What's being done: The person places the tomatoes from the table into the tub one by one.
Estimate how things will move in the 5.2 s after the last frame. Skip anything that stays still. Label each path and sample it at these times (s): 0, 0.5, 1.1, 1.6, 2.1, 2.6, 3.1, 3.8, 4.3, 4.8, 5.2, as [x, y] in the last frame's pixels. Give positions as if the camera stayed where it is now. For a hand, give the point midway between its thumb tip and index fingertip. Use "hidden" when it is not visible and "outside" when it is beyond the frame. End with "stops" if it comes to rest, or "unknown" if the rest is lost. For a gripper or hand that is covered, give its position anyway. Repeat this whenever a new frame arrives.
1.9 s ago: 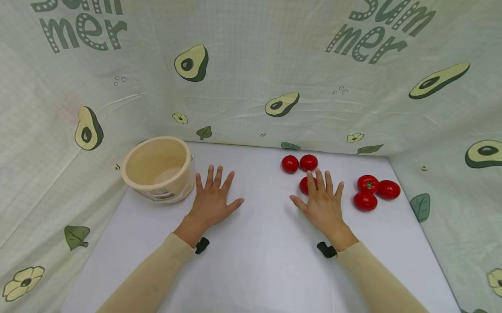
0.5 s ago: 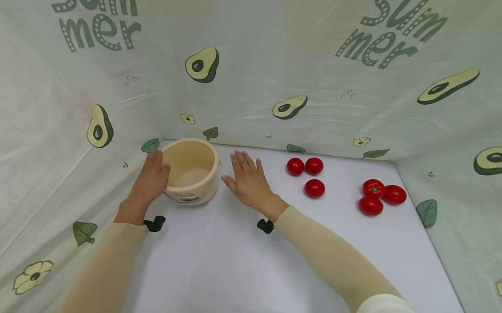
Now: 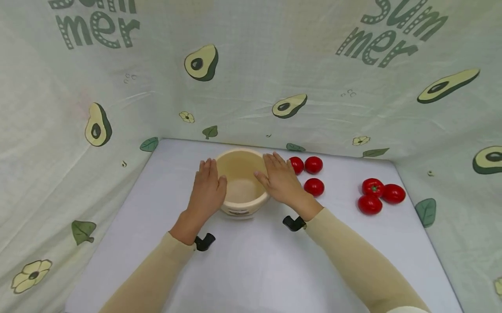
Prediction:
cream plastic tub: [241, 183] [260, 185] [262, 189] stops
red tomato: [314, 187] [314, 187] [314, 187] [314, 187] [313, 185] [306, 156] [258, 177] [254, 183] [263, 205] stops
left hand: [217, 168] [236, 169] [240, 171] unknown
right hand: [261, 164] [283, 170] [293, 169] [322, 184] [319, 189] [310, 159] [259, 179] [255, 187] [257, 181] [294, 150] [301, 163]

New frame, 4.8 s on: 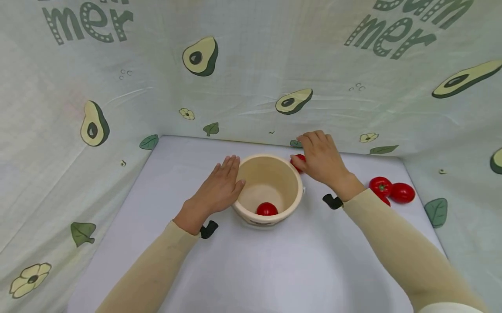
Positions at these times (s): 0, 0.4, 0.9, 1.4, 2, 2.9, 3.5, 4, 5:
red tomato: [297, 163] [297, 163] [297, 163] [299, 160] [307, 152] [265, 168] [265, 169] [250, 195] [250, 195]
right hand: [298, 149] [305, 161] [303, 165] [305, 162] [317, 151] [271, 167] [270, 169] [272, 166] [323, 158]

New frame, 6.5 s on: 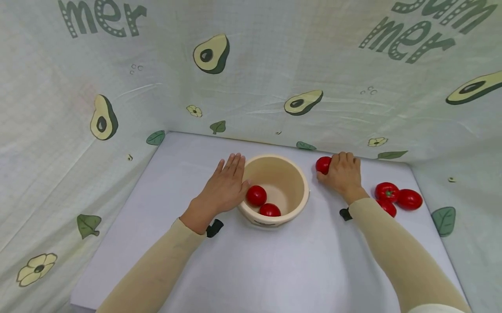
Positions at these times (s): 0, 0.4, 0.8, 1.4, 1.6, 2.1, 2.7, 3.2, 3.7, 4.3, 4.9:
red tomato: [324, 165] [320, 159] [303, 146] [274, 168] [273, 171] [274, 171] [282, 201] stops
right hand: [332, 168] [329, 160] [309, 147] [280, 167] [279, 170] [280, 171] [280, 171] [282, 170] [306, 165] [375, 199] [393, 214]

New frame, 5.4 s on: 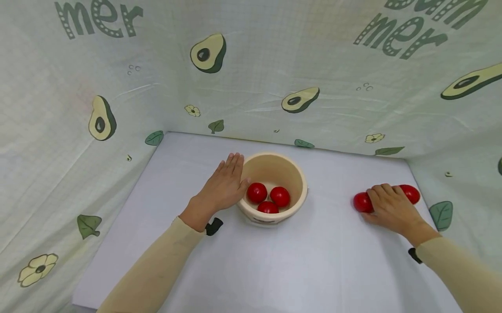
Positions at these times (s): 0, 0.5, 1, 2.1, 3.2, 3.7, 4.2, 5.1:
red tomato: [363, 202] [341, 196] [335, 186] [277, 165] [269, 181] stops
red tomato: [384, 187] [384, 187] [384, 187] [384, 187] [384, 187] [384, 187] [381, 198] [378, 211]
right hand: [373, 207] [349, 199] [343, 187] [285, 165] [288, 165] [319, 164] [358, 191] [390, 219]

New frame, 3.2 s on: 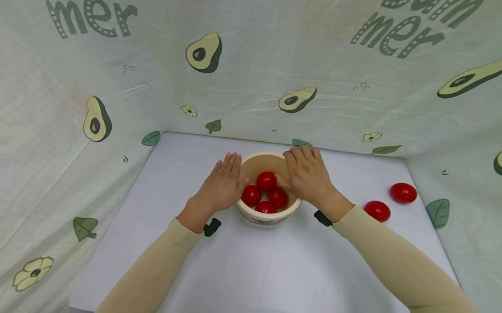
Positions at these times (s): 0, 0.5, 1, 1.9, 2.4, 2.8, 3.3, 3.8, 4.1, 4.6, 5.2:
red tomato: [376, 211] [376, 211] [376, 211] [375, 210] [363, 195] [346, 182] [319, 158] [285, 158] [278, 163] [280, 184] [280, 184]
right hand: [285, 165] [316, 164] [355, 191] [387, 218] [375, 201] [355, 186] [329, 159] [292, 158] [285, 165] [284, 166] [289, 164]

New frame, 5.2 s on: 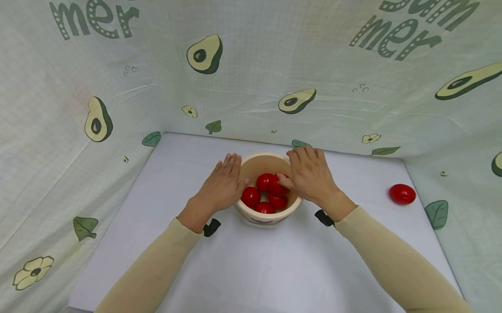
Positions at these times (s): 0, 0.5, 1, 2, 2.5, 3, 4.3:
red tomato: [402, 194] [402, 194] [401, 194] [399, 193] [397, 193] [383, 183] [301, 162]
right hand: [288, 165] [324, 158] [375, 173] [416, 202] [411, 201] [397, 191] [312, 162]

